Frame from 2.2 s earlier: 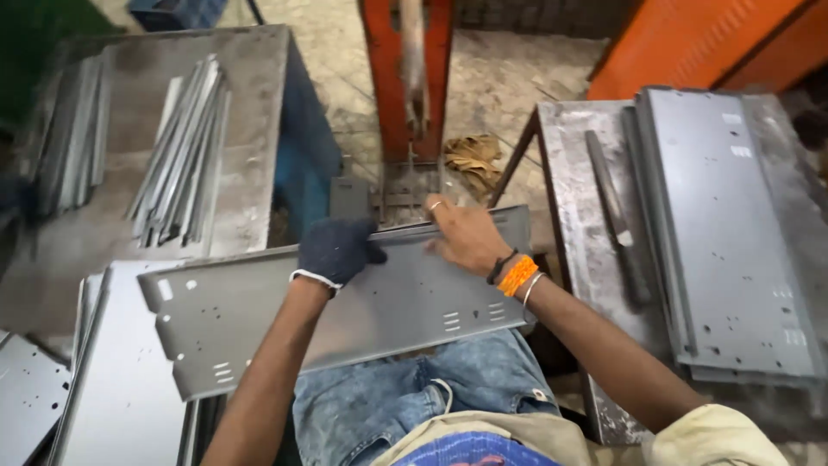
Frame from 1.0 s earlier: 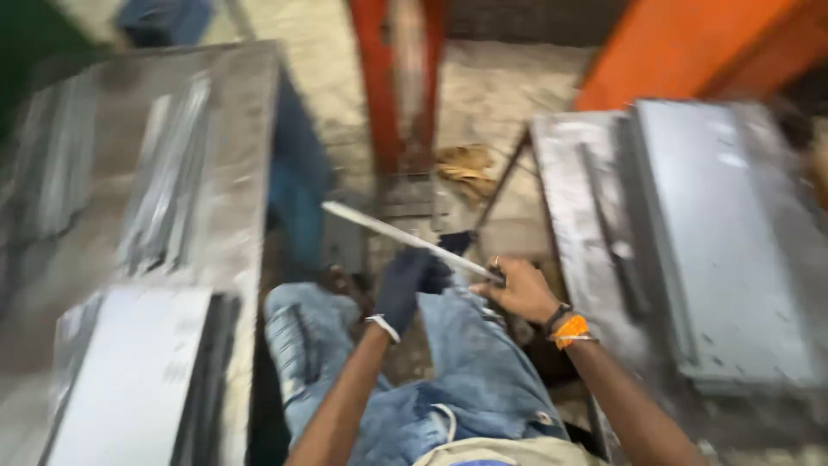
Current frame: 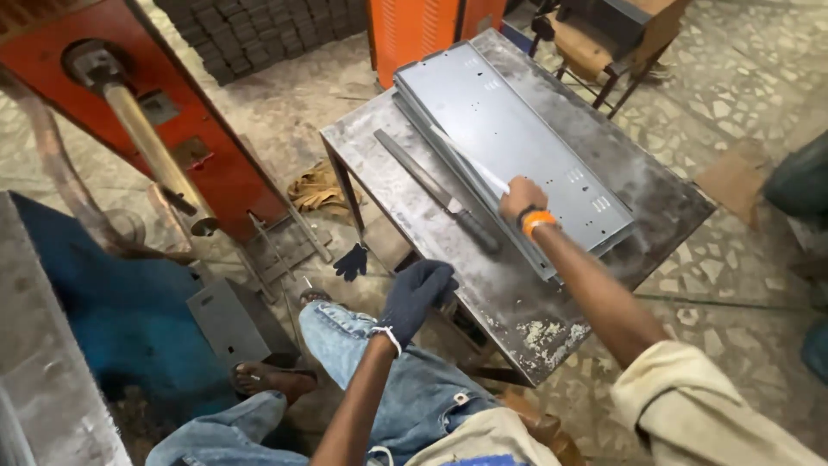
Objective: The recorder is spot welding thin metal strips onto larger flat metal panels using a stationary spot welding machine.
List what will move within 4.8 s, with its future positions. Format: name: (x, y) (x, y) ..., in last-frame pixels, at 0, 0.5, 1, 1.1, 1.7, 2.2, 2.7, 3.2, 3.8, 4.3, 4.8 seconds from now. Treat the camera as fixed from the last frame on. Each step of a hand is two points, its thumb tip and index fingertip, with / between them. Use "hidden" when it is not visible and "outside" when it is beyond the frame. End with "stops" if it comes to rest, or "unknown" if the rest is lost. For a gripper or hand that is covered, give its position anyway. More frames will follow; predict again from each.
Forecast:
grey vented metal panel: (515, 149) (502, 148) (507, 224) (486, 209) (188, 315) (132, 312) (166, 288) (200, 274) (181, 265) (196, 269) (200, 291)
long metal guide bar: (505, 192) (495, 167) (560, 202) (575, 183) (284, 184) (305, 129) (153, 181) (202, 166) (192, 167) (169, 178) (153, 191)
thin metal strip: hidden hidden hidden hidden hidden hidden hidden hidden (29, 378) outside (18, 362)
left hand: (445, 273)/(452, 277) (460, 270)/(466, 271) (470, 256)/(469, 241) (448, 254)/(448, 236) (186, 428)/(181, 391) outside outside outside (121, 426)/(119, 431) outside outside
right hand: (504, 197)/(511, 194) (498, 193)/(513, 195) (531, 177)/(549, 167) (549, 169)/(566, 168) (291, 219)/(302, 204) (278, 148)/(272, 138) (172, 176)/(182, 162) (206, 172)/(211, 155) (199, 169)/(199, 158) (188, 172)/(179, 164) (160, 182)/(163, 178)

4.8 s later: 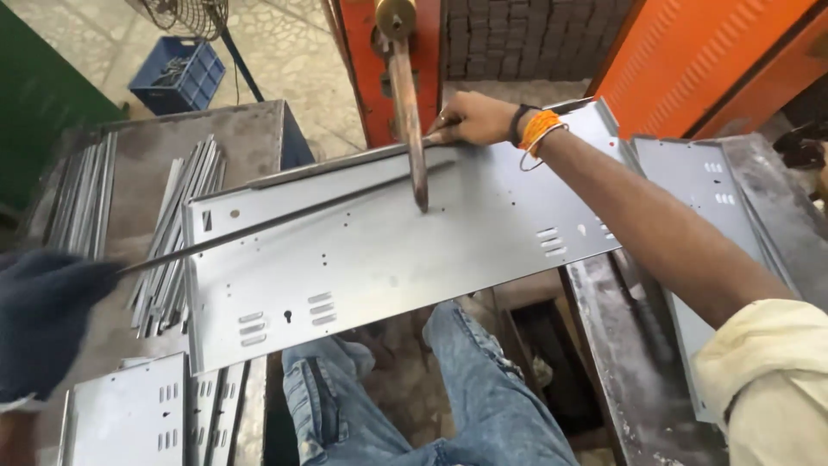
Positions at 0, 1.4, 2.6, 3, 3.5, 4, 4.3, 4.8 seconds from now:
grey vented metal panel: (414, 236) (409, 221) (411, 227) (437, 275) (456, 272) (504, 276) (526, 265) (571, 262)
long metal guide bar: (420, 144) (398, 138) (400, 142) (427, 182) (449, 182) (499, 189) (516, 176) (556, 172)
thin metal strip: (285, 217) (412, 142) (417, 143) (440, 185) (462, 186) (512, 193) (526, 181) (566, 178)
left hand: (63, 284)/(72, 277) (223, 171)/(223, 146) (237, 189)/(243, 175) (261, 230)/(261, 224) (276, 231)/(283, 217) (339, 224)/(331, 222) (344, 180)/(340, 149) (358, 174)/(365, 145)
right hand: (433, 140)/(430, 136) (429, 139)/(424, 132) (421, 143)/(440, 139) (449, 184)/(469, 181) (469, 187)/(499, 184) (507, 196)/(526, 187) (526, 181)/(561, 177) (563, 179)/(596, 174)

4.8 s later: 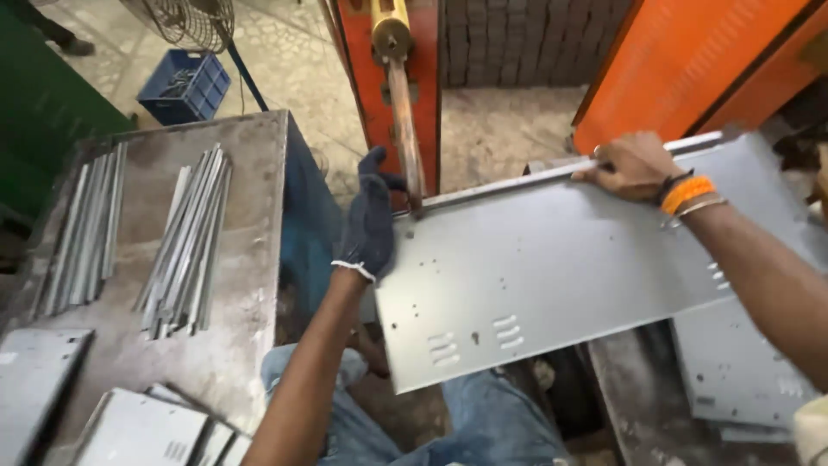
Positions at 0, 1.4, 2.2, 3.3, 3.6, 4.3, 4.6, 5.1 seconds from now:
grey vented metal panel: (589, 259) (369, 312) (272, 350) outside outside outside outside outside
long metal guide bar: (569, 170) (365, 217) (280, 248) (392, 316) (376, 315) (517, 273) (529, 310) (445, 318)
thin metal strip: (580, 175) (375, 221) (290, 253) hidden hidden hidden hidden hidden
left hand: (374, 177)/(380, 150) (409, 212)/(382, 219) (333, 243)/(309, 248) (382, 341)/(364, 325) (339, 361)/(319, 342) (289, 345)/(280, 339) (164, 447)/(162, 452) (191, 412)/(194, 401)
right hand: (577, 177)/(611, 170) (456, 202)/(471, 198) (472, 204)/(453, 198) (434, 328)/(430, 295) (418, 323)/(412, 293) (566, 280)/(567, 268) (579, 329)/(580, 311) (499, 330)/(500, 318)

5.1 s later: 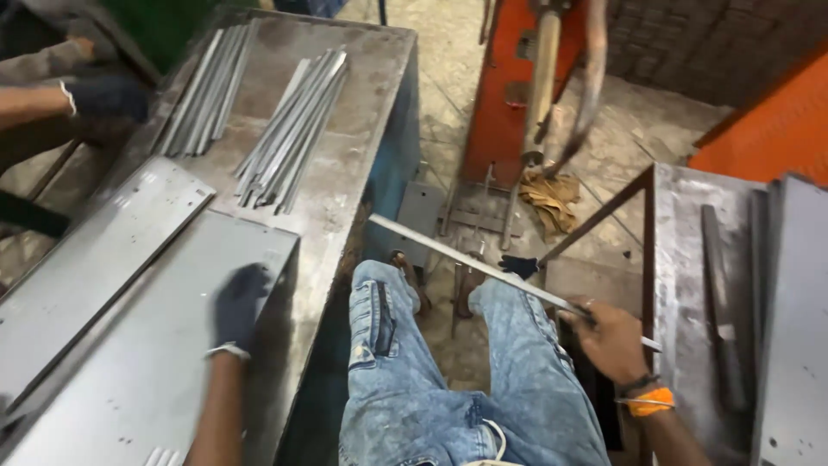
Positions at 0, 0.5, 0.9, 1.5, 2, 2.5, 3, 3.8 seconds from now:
grey vented metal panel: (155, 356) (271, 276) stops
grey vented metal panel: (800, 324) (800, 324) (800, 324) outside (805, 258) (612, 218) (571, 207) (589, 206)
long metal guide bar: (515, 282) (628, 342) (782, 369) (763, 289) outside (676, 238) outside (608, 113)
left hand: (257, 276)/(261, 268) (618, 332)/(619, 337) (682, 358)/(681, 361) (782, 390)/(769, 353) (645, 298)/(655, 269) (505, 279)/(510, 245) (439, 169)/(418, 122) (451, 124)/(450, 100)
right hand: (568, 313)/(572, 302) (616, 351)/(633, 353) (755, 339)/(774, 359) (758, 306)/(757, 320) outside/(799, 290) (642, 257)/(637, 248) outside (602, 101)/(624, 76)

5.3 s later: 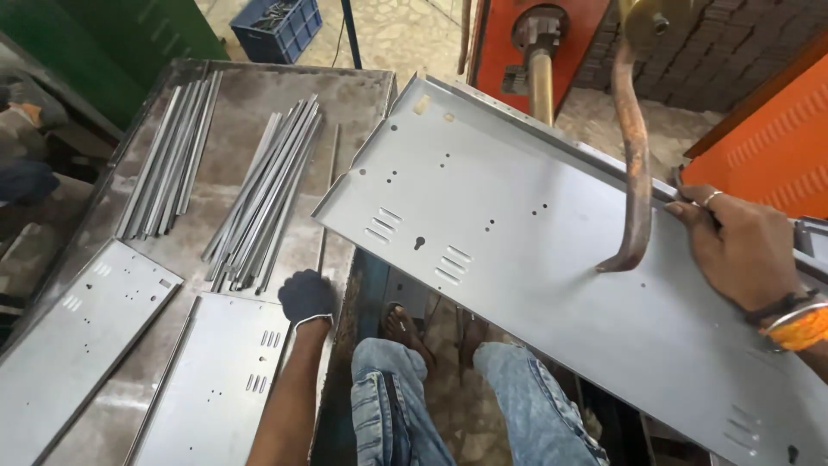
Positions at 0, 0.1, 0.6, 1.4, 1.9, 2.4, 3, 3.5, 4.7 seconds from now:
grey vented metal panel: (569, 278) (572, 282) (591, 283) (563, 279) (594, 295) (597, 288) (591, 282) (595, 284) (579, 374)
long metal guide bar: (647, 179) (652, 182) (604, 181) (572, 181) (608, 190) (580, 187) (589, 184) (595, 185) (607, 256)
thin metal strip: (326, 220) (327, 221) (305, 310) (596, 253) (633, 206) (606, 197) (605, 196) (611, 195) (622, 266)
left hand: (319, 277)/(313, 282) (322, 280)/(314, 286) (296, 369)/(308, 358) (394, 258)/(387, 229) (429, 191)/(398, 188) (366, 177)/(373, 141) (377, 181)/(379, 136) (385, 185)/(388, 150) (383, 268)/(384, 254)
right hand: (679, 208)/(684, 192) (680, 207)/(683, 195) (647, 199)/(639, 190) (609, 187)/(601, 180) (620, 200)/(614, 186) (620, 190)/(612, 180) (618, 186)/(626, 177) (618, 187)/(627, 174) (654, 267)/(676, 269)

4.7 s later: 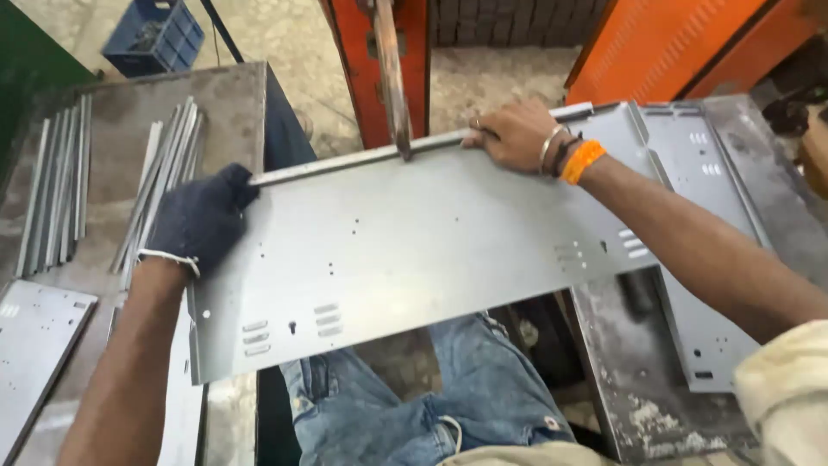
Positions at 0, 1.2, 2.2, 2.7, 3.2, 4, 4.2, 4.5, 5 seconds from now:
grey vented metal panel: (433, 243) (493, 229) (547, 207) (392, 251) (362, 276) (271, 295) (283, 302) (290, 296) (268, 306)
long metal guide bar: (424, 144) (491, 139) (532, 117) (395, 154) (344, 180) (271, 193) (285, 206) (286, 198) (256, 209)
thin metal strip: (437, 148) (501, 144) (543, 123) (405, 158) (354, 186) (281, 199) (296, 210) (296, 202) (267, 215)
left hand: (245, 199)/(245, 190) (320, 183)/(318, 177) (363, 145)/(365, 143) (221, 185)/(223, 191) (387, 171)/(373, 163) (319, 193)/(294, 197) (318, 203)/(295, 205) (316, 201)/(298, 205) (306, 206)/(285, 207)
right hand: (467, 144)/(490, 143) (501, 145)/(522, 140) (529, 133)/(559, 125) (468, 144)/(493, 148) (435, 157)/(448, 154) (468, 146)/(453, 142) (464, 154)/(450, 152) (450, 135)/(445, 137) (447, 144)/(433, 145)

